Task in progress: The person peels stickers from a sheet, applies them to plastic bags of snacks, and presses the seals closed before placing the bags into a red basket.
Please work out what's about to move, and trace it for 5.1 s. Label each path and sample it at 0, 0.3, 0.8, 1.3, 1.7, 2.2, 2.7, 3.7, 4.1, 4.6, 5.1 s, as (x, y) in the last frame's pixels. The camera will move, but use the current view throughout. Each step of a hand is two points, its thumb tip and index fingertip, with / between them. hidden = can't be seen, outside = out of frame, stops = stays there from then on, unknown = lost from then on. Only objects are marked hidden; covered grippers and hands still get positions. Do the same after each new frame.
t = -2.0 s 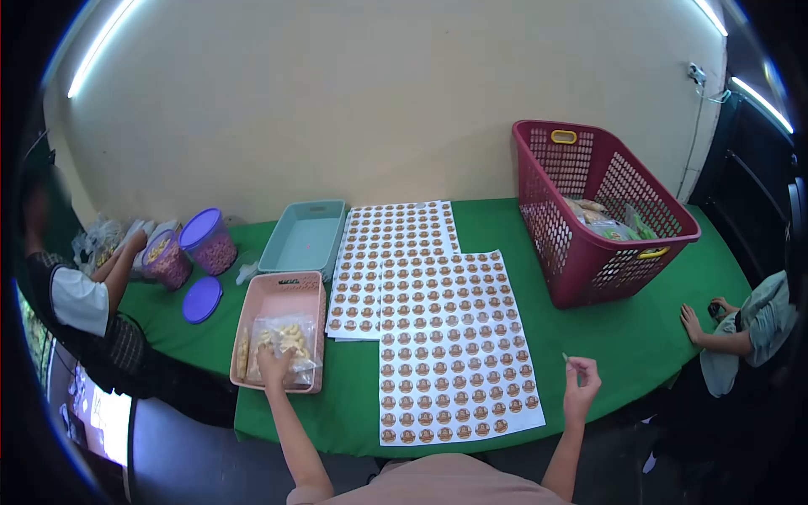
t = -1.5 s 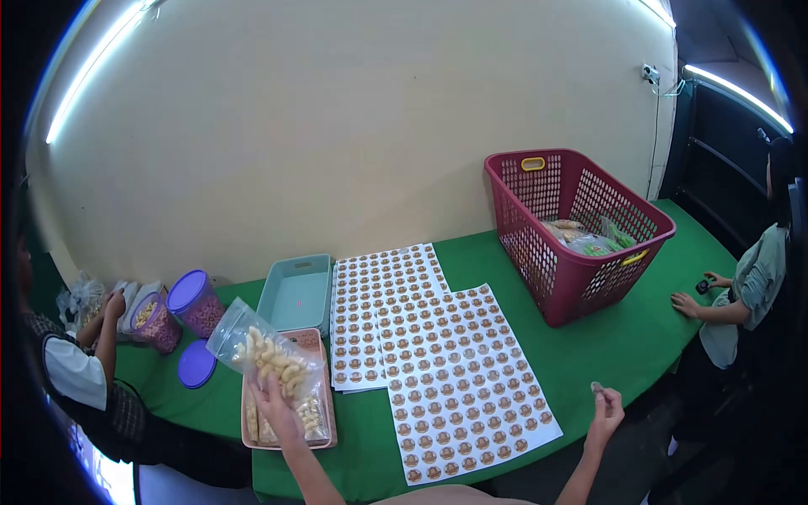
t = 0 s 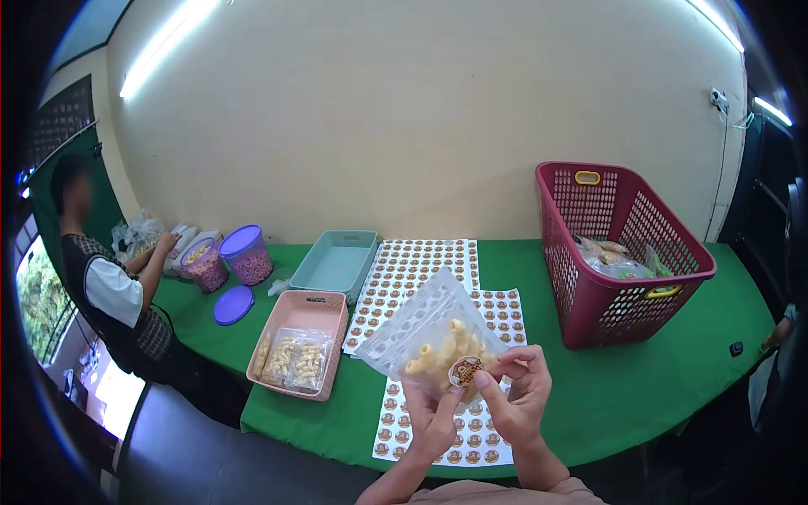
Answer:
clear zip bag of yellow snacks: (432, 343) (450, 333) (437, 347) (463, 401) (544, 485) (671, 494) (685, 503) (648, 368) (618, 380) (678, 379) (702, 358)
round brown logo sticker: (466, 371) (482, 365) (448, 387) (457, 444) outside outside outside (649, 375) (662, 379) (678, 384) (704, 361)
left hand: (458, 383)/(424, 351) (468, 378)/(442, 345) (435, 396)/(423, 347) (440, 451)/(445, 396) outside/(538, 477) outside/(667, 487) (686, 503)/(689, 491) (636, 366)/(633, 376) (607, 358)/(604, 362) (666, 358)/(663, 365) (695, 353)/(693, 354)
right hand: (477, 378)/(503, 358) (491, 370)/(519, 352) (454, 396)/(485, 389) (459, 456)/(490, 462) outside unknown

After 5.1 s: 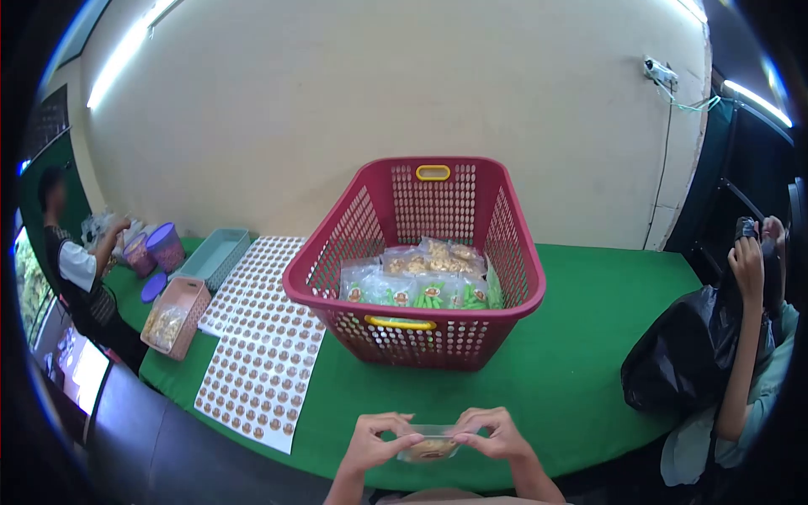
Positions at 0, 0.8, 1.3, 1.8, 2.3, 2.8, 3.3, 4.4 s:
clear zip bag of yellow snacks: (429, 443) (564, 476) outside outside outside outside outside outside
round brown logo sticker: (431, 448) (563, 488) outside outside outside outside hidden hidden
large red perforated basket: (418, 268) (422, 293) (407, 364) (421, 332) (410, 344) stops
left hand: (414, 431)/(413, 429) (445, 379)/(405, 373) outside/(373, 504) (374, 451)/(302, 431) outside outside outside outside
right hand: (456, 438)/(453, 436) (608, 467)/(600, 468) outside outside outside outside outside outside

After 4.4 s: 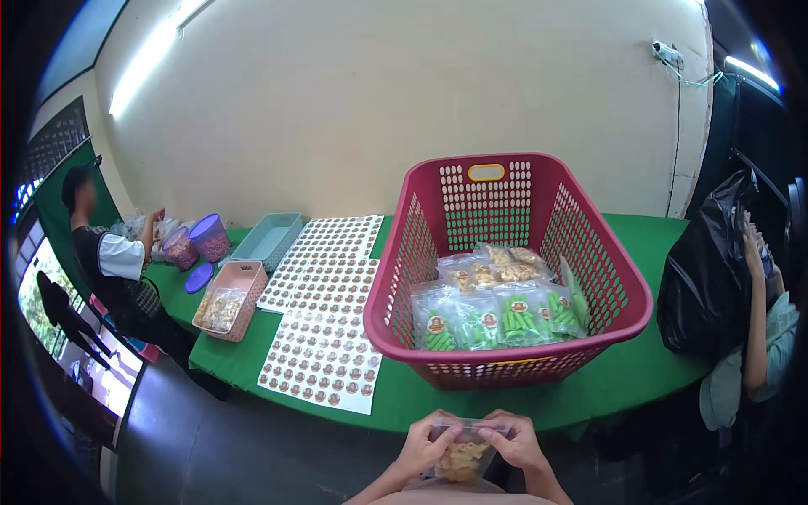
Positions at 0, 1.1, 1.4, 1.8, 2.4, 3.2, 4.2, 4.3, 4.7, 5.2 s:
clear zip bag of yellow snacks: (463, 451) (434, 443) (448, 451) (474, 448) (510, 416) (534, 301) (475, 194) (483, 199) (489, 214) (499, 263)
round brown logo sticker: hidden hidden (459, 465) (488, 453) (531, 430) hidden (492, 185) (496, 191) (496, 197) hidden
left hand: (460, 428)/(461, 429) (447, 455)/(405, 408) (429, 443)/(430, 427) (473, 452)/(473, 445) (549, 457)/(485, 420) (596, 270)/(584, 236) (484, 173)/(480, 170) (491, 179)/(490, 180) (494, 193)/(493, 202) (408, 151)/(407, 158)
right hand: (480, 433)/(476, 431) (444, 462)/(428, 440) (464, 434)/(458, 404) (492, 443)/(485, 440) (550, 402)/(539, 397) (618, 251)/(608, 248) (503, 190)/(510, 172) (506, 184)/(502, 182) (505, 191)/(506, 203) (523, 205)/(537, 217)

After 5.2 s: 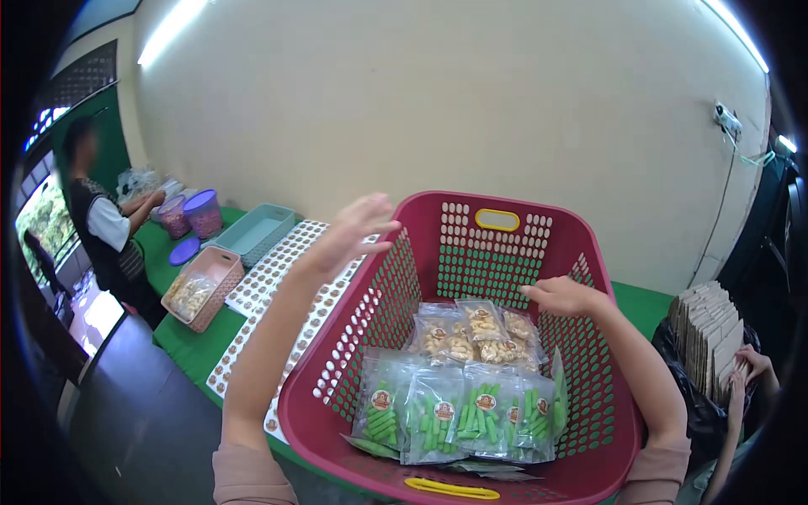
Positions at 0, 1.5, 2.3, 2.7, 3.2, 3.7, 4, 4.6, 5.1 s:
clear zip bag of yellow snacks: hidden (186, 310) (186, 310) (186, 310) (186, 310) (183, 301) (166, 308) (212, 348) (203, 338)
left hand: (375, 197)/(383, 196) outside (165, 436)/(165, 431) (153, 389)/(154, 388) (161, 298)/(158, 292) (168, 289)/(169, 284) (146, 292)/(150, 292) (169, 326)/(174, 332) (178, 333)/(187, 327)
right hand: (524, 288)/(539, 299) outside (213, 401)/(226, 391) (206, 363)/(215, 346) (206, 351)/(212, 344) (209, 354)/(212, 351) (209, 352)/(214, 350) (179, 336)/(190, 336) (201, 365)/(214, 365)

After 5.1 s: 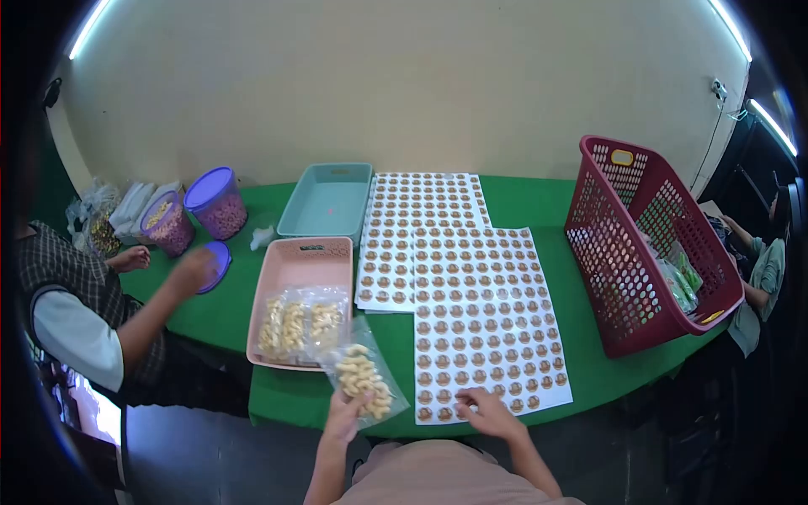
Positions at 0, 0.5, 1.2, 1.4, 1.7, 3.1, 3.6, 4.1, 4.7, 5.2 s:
clear zip bag of yellow snacks: (362, 374) (360, 417) (440, 476) (446, 476) (439, 477) (404, 417) (444, 397) stops
left hand: (374, 397)/(366, 377) (387, 424)/(380, 414) (450, 472)/(444, 483) (462, 469)/(453, 477) (454, 472)/(458, 480) (421, 421)/(424, 420) (461, 398)/(459, 397) stops
right hand: (457, 407)/(460, 395) (545, 413)/(542, 400) (551, 412)/(547, 403) (551, 413)/(545, 404) (552, 414)/(545, 405) (551, 417)/(542, 404) (551, 423)/(541, 408) (547, 399)/(544, 382) (547, 415)/(543, 407) (545, 418)/(538, 408)

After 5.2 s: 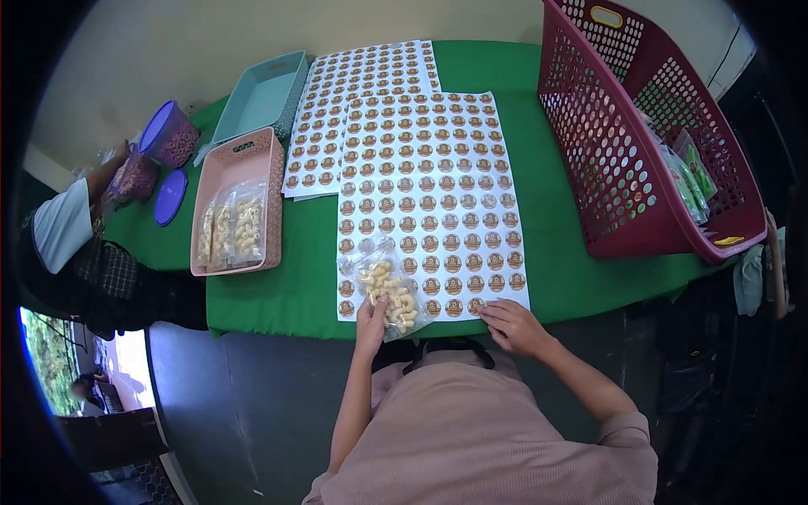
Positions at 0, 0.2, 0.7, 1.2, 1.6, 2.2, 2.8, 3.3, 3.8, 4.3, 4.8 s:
clear zip bag of yellow snacks: (386, 289) (386, 290) (386, 289) (386, 289) (385, 290) (387, 286) (418, 297) (418, 295) (417, 294) (388, 297) (346, 313)
round brown logo sticker: (476, 306) (476, 306) (476, 304) (476, 302) (475, 298) (470, 288) (432, 322) (430, 318) (426, 317) (405, 308) (372, 317)
left hand: (383, 295)/(388, 293) (384, 295)/(388, 292) (383, 296)/(387, 292) (385, 296)/(389, 294) (384, 297)/(387, 293) (387, 296)/(390, 290) (408, 319)/(414, 296) unknown
right hand: (493, 329)/(484, 315) (491, 325)/(481, 309) (487, 319)/(478, 304) (477, 308)/(479, 303) (483, 299)/(485, 296) (475, 300)/(475, 296) (437, 339)/(434, 333) (435, 337)/(431, 329) (433, 337)/(428, 328) (410, 335)/(404, 326) (378, 309)/(397, 295)

